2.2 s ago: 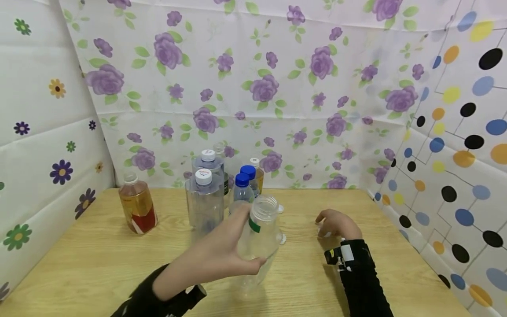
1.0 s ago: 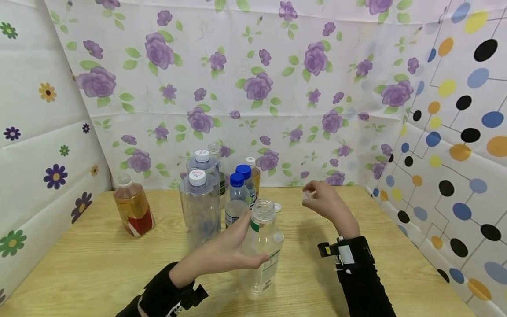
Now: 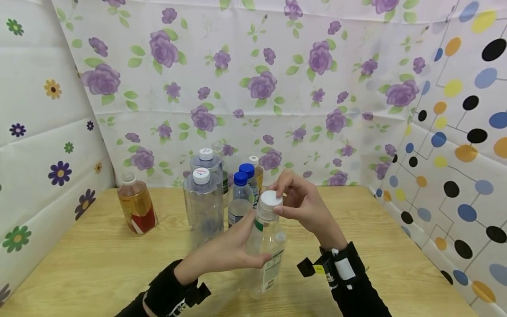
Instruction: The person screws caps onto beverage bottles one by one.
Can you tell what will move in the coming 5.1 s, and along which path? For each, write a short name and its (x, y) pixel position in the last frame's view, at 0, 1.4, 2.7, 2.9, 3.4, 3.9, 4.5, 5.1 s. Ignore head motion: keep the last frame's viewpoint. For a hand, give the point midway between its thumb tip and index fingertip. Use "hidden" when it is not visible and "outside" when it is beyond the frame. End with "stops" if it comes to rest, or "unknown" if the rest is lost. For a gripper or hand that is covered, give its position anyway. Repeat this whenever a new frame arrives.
right hand: (272, 203) (274, 209) (262, 210) (264, 209) stops

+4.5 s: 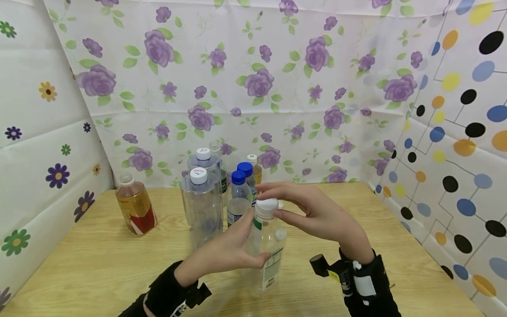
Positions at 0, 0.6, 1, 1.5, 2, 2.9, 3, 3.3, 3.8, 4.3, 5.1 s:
clear wide-mouth bottle with white and green label: (265, 248) (265, 248) (265, 248) (265, 248) (265, 248) (265, 248) (265, 248) (265, 251) (266, 252) (254, 266) (148, 207)
wide white bottle cap: (266, 206) (266, 206) (266, 207) (266, 206) (267, 206) (266, 207) (266, 208) (267, 210) (267, 211) (258, 214) (156, 170)
left hand: (268, 225) (268, 224) (268, 224) (268, 225) (267, 225) (268, 224) (267, 223) (268, 224) (269, 225) (257, 242) (158, 198)

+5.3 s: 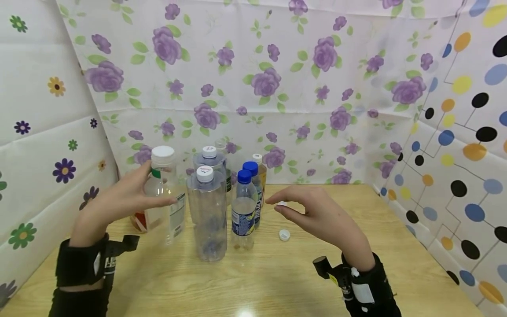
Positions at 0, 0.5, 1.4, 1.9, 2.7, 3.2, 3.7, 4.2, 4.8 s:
clear wide-mouth bottle with white and green label: (166, 198) (177, 208) stops
wide white bottle cap: (163, 155) (169, 166) stops
tea bottle with red and gold label: (140, 219) (140, 219) (140, 219) (142, 204) (112, 160) hidden (263, 243) (273, 254) (273, 255)
small white bottle cap: (284, 234) (284, 234) (284, 234) (284, 234) (284, 234) (284, 234) (284, 234) (285, 228) (286, 220)
left hand: (173, 178) (176, 184) (134, 165) (137, 187) (114, 141) (144, 159) (262, 221) (276, 236) (276, 238)
right hand: (269, 204) (270, 205) (270, 206) (269, 207) (267, 209) (274, 216) (278, 227) (277, 227) (277, 223)

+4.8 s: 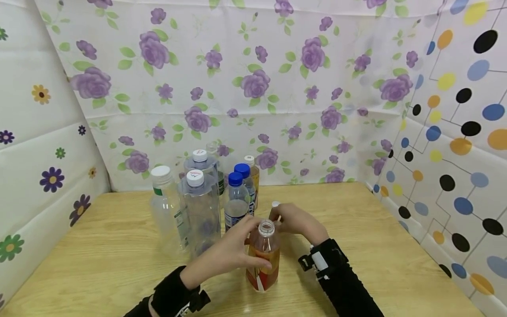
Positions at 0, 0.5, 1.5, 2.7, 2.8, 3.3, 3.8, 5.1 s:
small white bottle cap: (278, 221) (275, 205) (268, 222) stops
right hand: (271, 224) (270, 206) (272, 223) (263, 224) stops

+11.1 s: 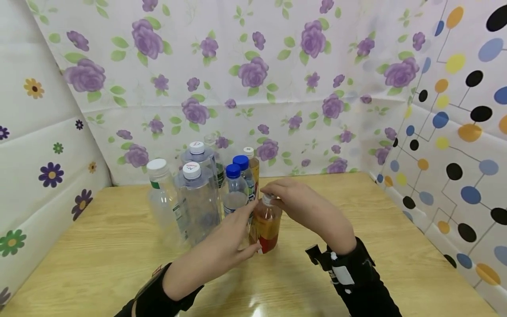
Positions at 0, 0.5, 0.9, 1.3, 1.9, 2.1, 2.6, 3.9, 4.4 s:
clear water bottle with dark green label: (218, 171) (218, 171) (218, 171) (218, 171) (218, 171) (218, 171) (217, 169) (167, 155) (108, 184)
left hand: (256, 220) (243, 222) (207, 198) (139, 165) (159, 147) (179, 148) (201, 144) (164, 129) (117, 148)
right hand: (264, 197) (262, 194) (273, 189) (276, 190) (285, 186) (287, 185) (289, 185) (287, 189) (284, 191)

